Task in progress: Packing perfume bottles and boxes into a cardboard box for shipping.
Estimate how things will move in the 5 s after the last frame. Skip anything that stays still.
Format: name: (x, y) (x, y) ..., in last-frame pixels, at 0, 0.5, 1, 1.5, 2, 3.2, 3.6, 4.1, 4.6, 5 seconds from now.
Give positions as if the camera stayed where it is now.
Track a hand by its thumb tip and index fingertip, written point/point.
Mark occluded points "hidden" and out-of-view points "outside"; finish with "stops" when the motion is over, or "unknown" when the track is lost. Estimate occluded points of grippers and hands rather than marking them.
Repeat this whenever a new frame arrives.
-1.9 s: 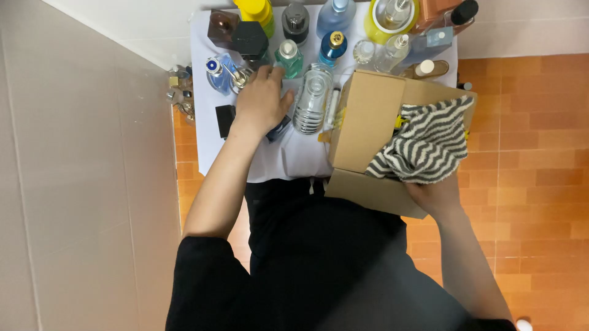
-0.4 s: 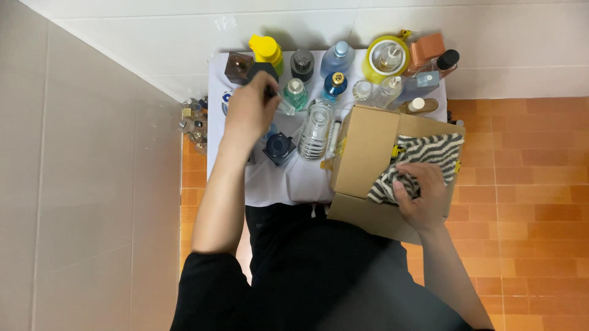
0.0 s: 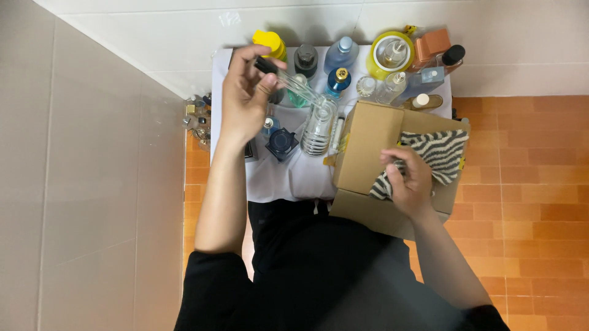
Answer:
slim clear perfume vial with black cap: (287, 81) (335, 121) (370, 138) (370, 143) (365, 148) (351, 159) (346, 163) (345, 166) (336, 169) (338, 169)
large ribbed clear glass bottle: (318, 128) (318, 128) (318, 128) (329, 114) (335, 106) (344, 98) (348, 98) (352, 96) (351, 96) (361, 95)
blue perfume bottle with gold top: (338, 81) (338, 81) (338, 81) (338, 81) (338, 81) (360, 71) (366, 66) (369, 64) stops
left hand: (275, 74)/(270, 53) (329, 111)/(338, 84) (338, 126)/(323, 92) (336, 129)/(320, 92) (337, 118)/(331, 93) (343, 109)/(341, 85) (344, 106)/(345, 82) (345, 104)/(349, 79) (342, 103)/(349, 76) (343, 99)/(352, 64)
right hand: (390, 163)/(384, 154) (349, 152)/(339, 136) (366, 149)/(362, 138) (370, 152)/(364, 147) (369, 158)/(361, 153) (361, 170)/(352, 169) (358, 174)/(349, 172) (358, 176)/(347, 172) (350, 179)/(341, 174) (352, 177)/(341, 175)

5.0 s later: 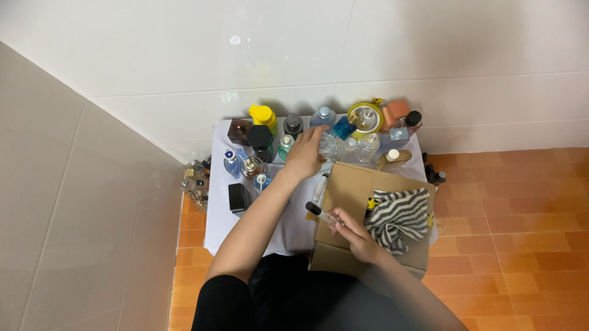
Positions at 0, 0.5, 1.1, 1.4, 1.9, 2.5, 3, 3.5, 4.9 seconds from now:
slim clear perfume vial with black cap: (323, 215) (358, 211) (435, 213) (441, 209) (454, 220) (429, 204) (414, 199) (404, 195) (405, 194)
large ribbed clear glass bottle: (331, 148) (316, 150) stops
black and white striped cloth: (399, 217) (399, 217) (398, 219) (395, 223) (399, 186) (381, 106) (367, 140) (362, 144) (362, 144)
left hand: (323, 155)/(327, 127) (326, 157)/(322, 123) (391, 233)/(409, 203) (389, 218)/(400, 210) (388, 187)/(392, 180) (367, 118)/(371, 108) (359, 166)/(375, 156) (366, 214)/(369, 189) (314, 208)/(318, 197)
right hand: (336, 222)/(326, 221) (361, 224)/(350, 219) (426, 215)/(418, 224) (429, 211)/(418, 221) (441, 217)/(431, 225) (403, 209)/(425, 204) (388, 218)/(420, 211) (386, 219)/(415, 204) (383, 211)/(413, 200)

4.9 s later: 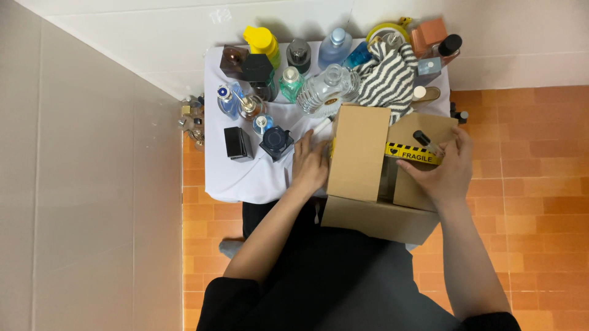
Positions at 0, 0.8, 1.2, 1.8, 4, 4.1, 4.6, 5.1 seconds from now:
slim clear perfume vial with black cap: (430, 145) (424, 145) (423, 153) (418, 152) (416, 151) (417, 151) (397, 155) (384, 154)
cardboard box with yellow fragile tape: (388, 172) (388, 178) (387, 181) (387, 181) (384, 178) (387, 180) (383, 185) (370, 187)
slim white perfume vial: (321, 127) (324, 132) (324, 126) (276, 51) (296, 70) stops
left hand: (322, 157)/(327, 144) (322, 155)/(320, 146) (321, 142)/(328, 137) (263, 56)/(272, 34) unknown
right hand: (401, 163)/(439, 152) (403, 166)/(437, 152) (401, 167)/(433, 154) (414, 157)/(430, 156) (407, 156)/(427, 160) (401, 162)/(428, 156) (394, 180)/(418, 157) (381, 182)/(403, 162)

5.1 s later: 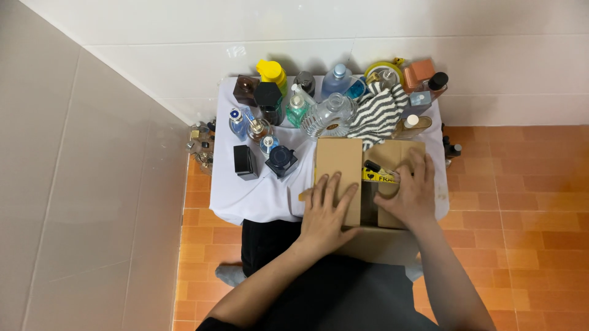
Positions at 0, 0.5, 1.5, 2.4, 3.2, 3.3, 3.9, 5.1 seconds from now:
slim clear perfume vial with black cap: (381, 171) (395, 166) (401, 170) (399, 172) (492, 172) (503, 175) (490, 192) (469, 192)
left hand: (359, 232)/(355, 186) (332, 219)/(330, 178) (306, 206)/(316, 198) (309, 209)/(312, 202) (284, 204)/(286, 191) (282, 203)/(284, 189) (262, 182)/(247, 157) (285, 167)/(273, 140)
right hand: (379, 198)/(399, 178) (381, 190)/(404, 171) (387, 184)/(407, 167) (378, 205)/(410, 187) (448, 193)/(478, 191) (459, 193)/(486, 195) (471, 186)/(477, 193) (462, 191)/(463, 194)

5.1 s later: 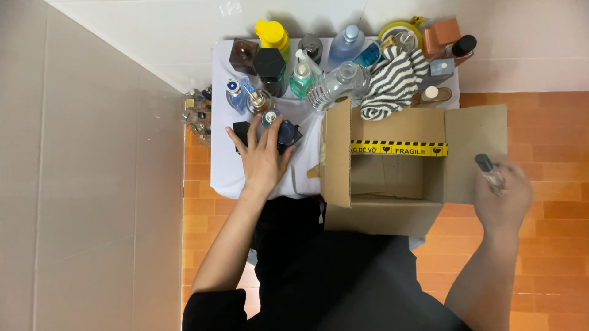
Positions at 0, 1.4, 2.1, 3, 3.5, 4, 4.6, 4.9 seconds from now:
slim clear perfume vial with black cap: (491, 172) (349, 175) (341, 163) (334, 166) hidden hidden hidden hidden
left hand: (292, 146)/(280, 117) (323, 185)/(322, 172) (310, 178)/(318, 170) (313, 180)/(319, 169) (290, 192)/(313, 179) (287, 190)/(310, 182) (289, 183)/(307, 180) (294, 179)/(309, 175)
right hand: (483, 171)/(484, 174) (354, 187)/(359, 182) (336, 168)/(348, 169) (329, 179)/(328, 160) (339, 208)/(340, 168) (376, 209)/(366, 198) (374, 204)/(366, 198) (371, 212)/(363, 189)

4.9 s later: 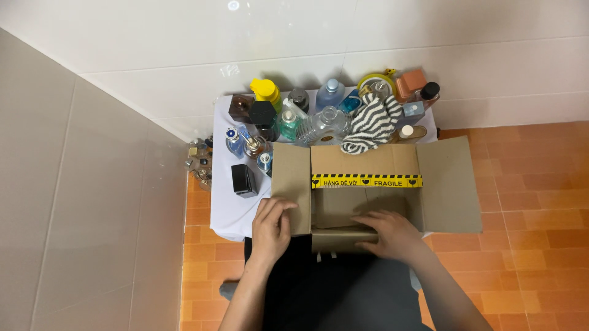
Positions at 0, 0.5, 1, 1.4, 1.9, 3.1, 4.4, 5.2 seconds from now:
black and white striped cloth: (372, 122) (372, 122) (372, 122) (372, 122) (372, 122) (372, 122) (391, 184) (361, 184)
black rectangular perfume bottle: (243, 179) (243, 179) (243, 179) (243, 179) (242, 178) (243, 203) (337, 184) (333, 181)
left hand: (284, 212)/(296, 208) (292, 216)/(296, 209) (262, 201)/(263, 191) (241, 184)/(238, 173) (255, 185)/(229, 165) (251, 208)/(230, 203) (337, 199)/(325, 173) (317, 187)/(316, 158)
right hand: (360, 242)/(352, 220) (377, 198)/(375, 179) (384, 177)/(389, 151) (386, 183)/(387, 163) (385, 174)/(386, 162) (382, 147)/(384, 146) (419, 168)/(412, 174) (363, 201)/(367, 167)

